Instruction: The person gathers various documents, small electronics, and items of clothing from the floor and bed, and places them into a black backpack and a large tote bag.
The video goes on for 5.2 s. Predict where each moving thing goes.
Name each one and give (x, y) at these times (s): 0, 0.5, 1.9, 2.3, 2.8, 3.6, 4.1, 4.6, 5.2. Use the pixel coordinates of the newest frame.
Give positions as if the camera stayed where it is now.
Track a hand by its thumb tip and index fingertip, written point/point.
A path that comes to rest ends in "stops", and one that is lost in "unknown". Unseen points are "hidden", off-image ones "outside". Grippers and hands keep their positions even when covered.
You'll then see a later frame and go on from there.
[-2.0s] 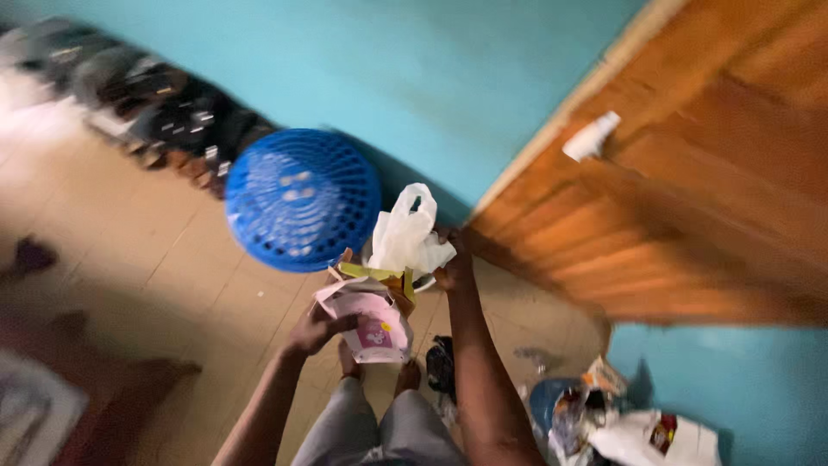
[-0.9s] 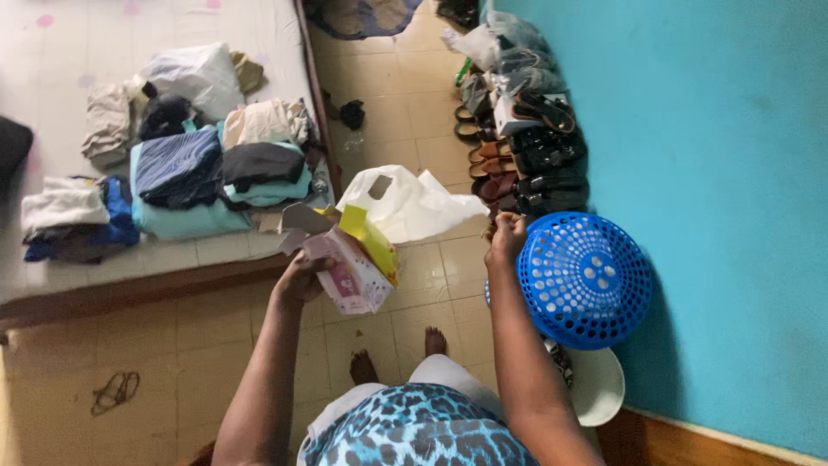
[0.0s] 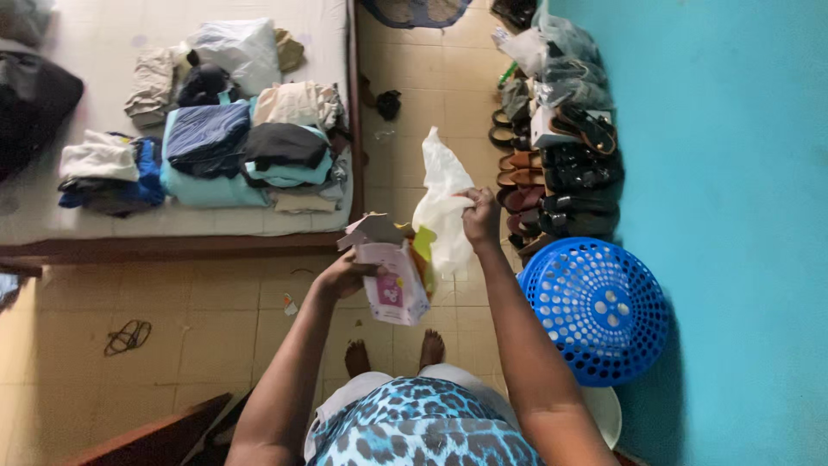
white plastic bag: (444, 201) (439, 216) (484, 189) (469, 189) (455, 188) (446, 180) (405, 221) (429, 192) (433, 174)
pink cardboard box: (387, 274) (379, 272) (379, 274) (392, 279) (415, 267) (414, 283) (439, 278) (441, 255) (493, 240)
yellow cardboard box: (422, 256) (415, 258) (412, 253) (429, 265) (452, 251) (447, 262) (473, 257) (465, 213) (476, 213)
left hand: (379, 274)/(389, 250) (373, 270)/(383, 247) (371, 274)/(377, 250) (384, 278)/(394, 256) (405, 264)/(416, 240) (407, 281)/(418, 234) (432, 271)/(440, 237) (439, 245)/(446, 221) (421, 185)/(409, 182)
right hand: (468, 209)/(457, 195) (468, 219)/(468, 204) (512, 186)/(518, 178) (500, 187)/(493, 165) (493, 221)/(478, 195) (453, 233)/(456, 236) (434, 205)/(427, 221) (452, 248)/(469, 215) (514, 245)/(524, 223)

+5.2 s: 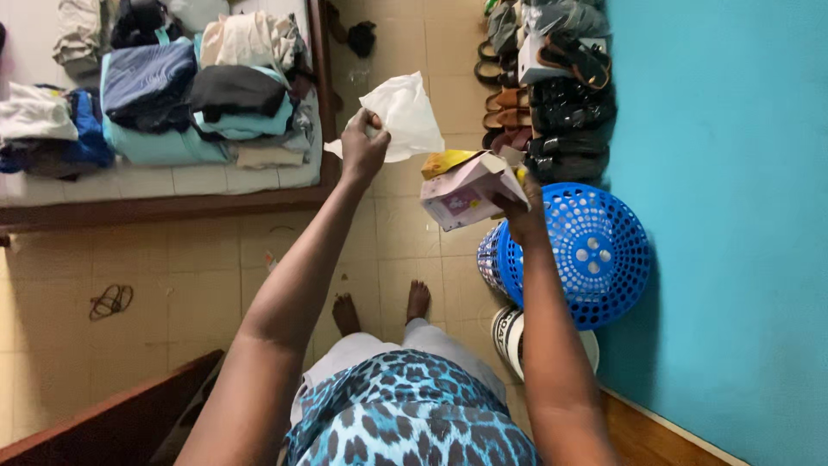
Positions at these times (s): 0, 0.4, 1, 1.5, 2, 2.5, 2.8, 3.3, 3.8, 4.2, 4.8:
white plastic bag: (401, 119) (409, 122) (383, 146) (424, 151) (487, 211) (499, 225) (501, 221) (467, 216) (426, 220) (412, 188) (368, 146)
pink cardboard box: (468, 192) (474, 198) (486, 138) (514, 144) (576, 238) (583, 246) (582, 239) (560, 217) (470, 199) (457, 188) (428, 217)
yellow cardboard box: (449, 162) (445, 169) (453, 103) (472, 119) (548, 238) (557, 230) (557, 242) (585, 247) stops
left hand: (388, 132)/(375, 129) (388, 137)/(389, 119) (409, 137)/(395, 125) (405, 138)/(395, 123) (485, 191)/(483, 184) (502, 191)/(495, 190) (504, 191)/(496, 186) (474, 181)/(469, 174) (438, 161)/(442, 159) (413, 155)/(413, 150) (430, 172)/(434, 166)
right hand: (490, 196)/(501, 172) (494, 194)/(497, 171) (500, 152)/(506, 126) (532, 163)/(525, 146) (580, 245)/(580, 241) (557, 260)/(624, 252) (561, 258)/(607, 225) (565, 228)/(560, 207) (498, 204)/(465, 167) (464, 201)/(465, 168) (411, 202)/(422, 186)

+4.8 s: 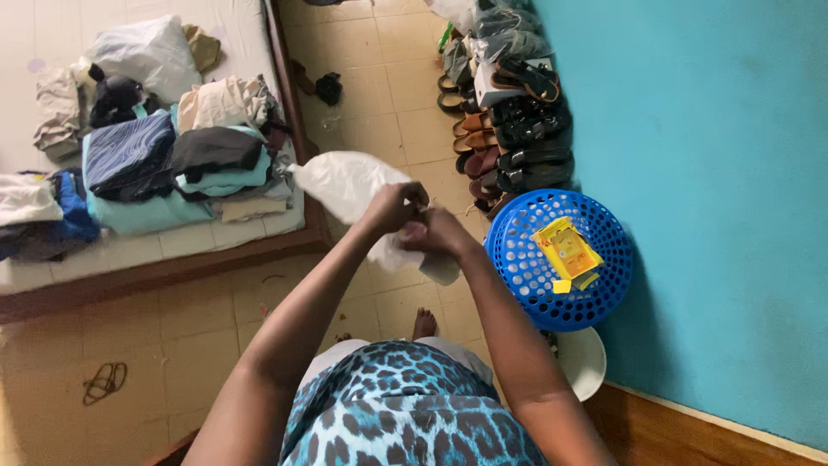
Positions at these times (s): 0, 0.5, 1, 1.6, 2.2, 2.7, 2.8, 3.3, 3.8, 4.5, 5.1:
white plastic bag: (356, 192) (438, 221) (487, 204) (489, 209) (403, 222) (372, 204) (360, 207) (399, 225) (547, 198) (607, 242) (617, 248)
pink cardboard box: (420, 249) (458, 244) (495, 205) (487, 223) (440, 224) (429, 226) (426, 226) (413, 227) hidden hidden hidden
yellow cardboard box: (567, 252) (567, 252) (566, 240) (561, 254) (493, 230) (436, 206) (428, 210) (386, 226) (508, 184) hidden hidden
left hand: (416, 206)/(419, 201) (461, 221)/(455, 215) (493, 189)/(491, 196) (483, 198)/(483, 203) (446, 198)/(440, 207) (421, 210)/(415, 207) (404, 204)/(401, 193) (369, 214)/(369, 204) (480, 186)/(484, 176) (555, 282)/(562, 276) (516, 260)/(514, 240)
right hand: (403, 237)/(411, 221) (449, 235)/(462, 213) (555, 254)/(597, 226) (556, 279)/(588, 251) (515, 249)/(510, 206) (409, 225)/(438, 194) (391, 231)/(411, 199) (448, 211)/(453, 212) (601, 199)/(599, 200) (586, 291)/(625, 264) (547, 241)/(567, 217)

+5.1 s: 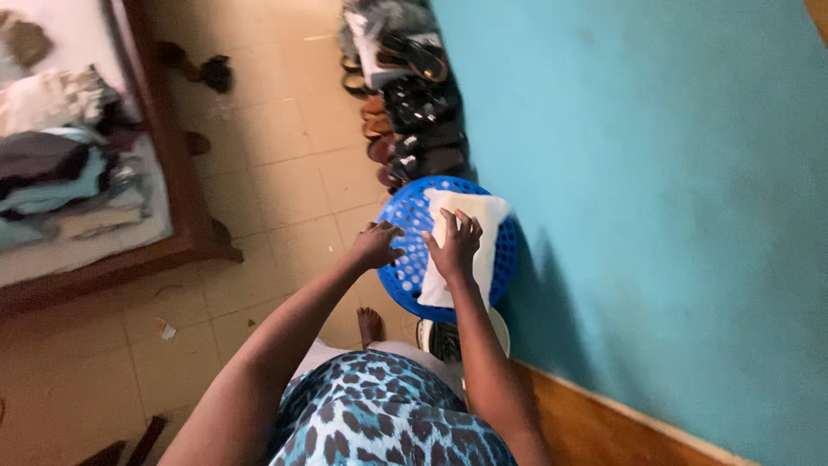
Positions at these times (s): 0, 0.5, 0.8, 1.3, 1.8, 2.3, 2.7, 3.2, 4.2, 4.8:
white plastic bag: (462, 246) (410, 271) hidden hidden hidden hidden hidden hidden hidden hidden
left hand: (401, 256)/(400, 235) (185, 289)/(130, 241) (35, 364)/outside outside outside outside outside outside outside outside
right hand: (423, 236)/(440, 211) (175, 279)/(143, 240) (20, 347)/outside outside outside outside outside outside outside outside

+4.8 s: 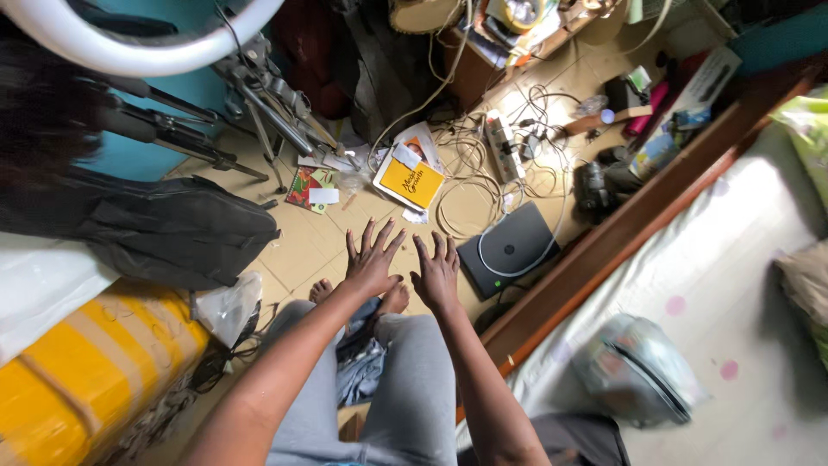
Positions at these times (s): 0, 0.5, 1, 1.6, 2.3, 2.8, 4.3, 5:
spiral notebook with portrait and 70 on cover: (312, 188) (312, 188) (312, 188) (312, 214) (329, 212) (324, 214) (378, 186) (372, 175)
yellow Mega Growth book with papers: (409, 181) (409, 181) (409, 181) (409, 181) (409, 181) (409, 181) (399, 184) (395, 194)
left hand: (399, 282)/(404, 231) (363, 214)/(352, 175) (347, 202)/(333, 180) (336, 213)/(321, 203) (320, 203)/(310, 197) (310, 199)/(300, 195) (371, 198)/(368, 199) (363, 187)/(362, 189)
right hand: (414, 275)/(417, 237) (396, 196)/(390, 163) (381, 212)/(369, 185) (330, 245)/(319, 221) (348, 228)/(362, 208) (341, 225)/(361, 214) (402, 177)/(420, 150) (405, 183)/(404, 172)

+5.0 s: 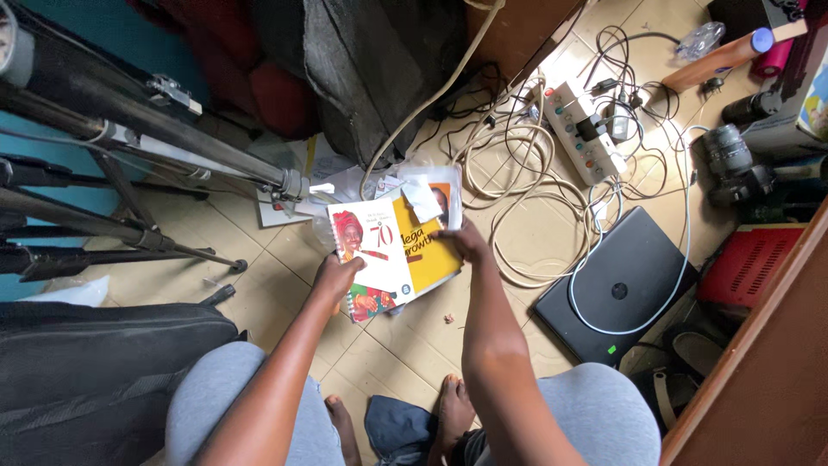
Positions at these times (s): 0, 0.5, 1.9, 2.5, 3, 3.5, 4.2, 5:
spiral notebook with portrait and 70 on cover: (370, 256) (402, 243) (439, 224) (477, 193) (463, 206) (468, 189) (477, 194) (477, 194)
yellow Mega Growth book with papers: (424, 243) (444, 260) (454, 216) (522, 165) (499, 215) (505, 207) (485, 266) (485, 266)
crumpled printed paper receipt: (422, 198) (449, 220) hidden (386, 224) (373, 225) (368, 234) (382, 202) (400, 254)
small white paper slip: (394, 262) (394, 262) (394, 262) (394, 262) (394, 262) (394, 262) (419, 226) (475, 247)
left hand: (362, 262)/(364, 259) (385, 243)/(386, 229) (421, 224)/(413, 191) (398, 195)/(387, 174) (383, 214)/(374, 200) (364, 224)/(368, 212) (380, 220)/(378, 209) (411, 260)/(403, 240)
right hand: (436, 237)/(439, 215) (436, 262)/(447, 245) (447, 238)/(453, 228) (478, 219)/(491, 204) (474, 227)/(478, 211) (473, 212)/(491, 214) (417, 232)/(425, 230) (459, 249)/(468, 247)

